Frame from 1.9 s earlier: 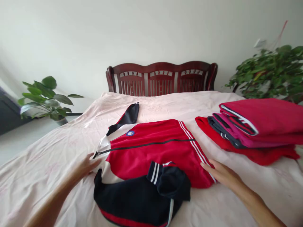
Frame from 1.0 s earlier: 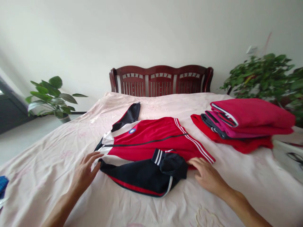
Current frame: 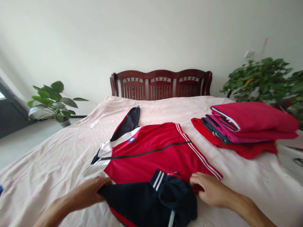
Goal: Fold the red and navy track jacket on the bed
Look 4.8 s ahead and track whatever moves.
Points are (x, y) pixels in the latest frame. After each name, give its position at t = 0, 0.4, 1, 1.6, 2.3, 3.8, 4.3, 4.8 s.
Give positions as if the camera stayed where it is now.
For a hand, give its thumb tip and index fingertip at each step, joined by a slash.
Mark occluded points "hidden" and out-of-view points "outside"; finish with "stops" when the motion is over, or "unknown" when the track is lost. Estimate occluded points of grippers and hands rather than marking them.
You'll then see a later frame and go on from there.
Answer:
red and navy track jacket: (154, 161) (154, 156) (157, 156) (152, 157) (152, 157) (153, 153) stops
left hand: (105, 197)/(111, 192) (133, 134)/(132, 139) (142, 124)/(142, 125) (127, 148)/(128, 140) (105, 171)/(109, 159) unknown
right hand: (205, 192)/(194, 191) (186, 130)/(186, 134) (181, 125)/(183, 128) (175, 147)/(174, 139) (189, 165)/(185, 158) (205, 166)/(199, 163) (184, 148)/(184, 148) (185, 146)/(186, 147)

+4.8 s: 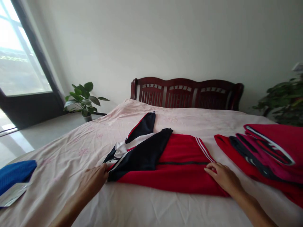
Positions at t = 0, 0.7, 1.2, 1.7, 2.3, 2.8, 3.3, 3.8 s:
right hand: (206, 168)/(207, 169) (184, 153)/(181, 150) (158, 142)/(153, 140) (192, 148)/(188, 148) (230, 171)/(227, 169) (238, 192)/(228, 188) (239, 197)/(229, 192) (191, 167)/(188, 155)

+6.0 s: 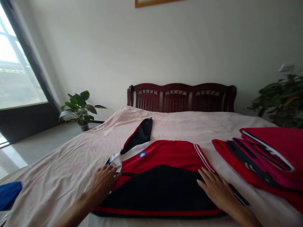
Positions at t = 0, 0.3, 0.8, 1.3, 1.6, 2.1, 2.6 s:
red and navy track jacket: (161, 177) (161, 177) (165, 172) (165, 177) (164, 177) (164, 172) (166, 173)
left hand: (119, 173)/(119, 173) (139, 151)/(142, 152) (151, 145)/(155, 141) (147, 150)/(154, 153) (142, 144)/(147, 144) (142, 137)/(143, 138) (147, 169)/(155, 168)
right hand: (200, 180)/(197, 173) (198, 155)/(194, 153) (189, 148)/(183, 141) (200, 159)/(192, 157) (178, 166)/(173, 157) (180, 167)/(174, 157) (162, 140)/(163, 136)

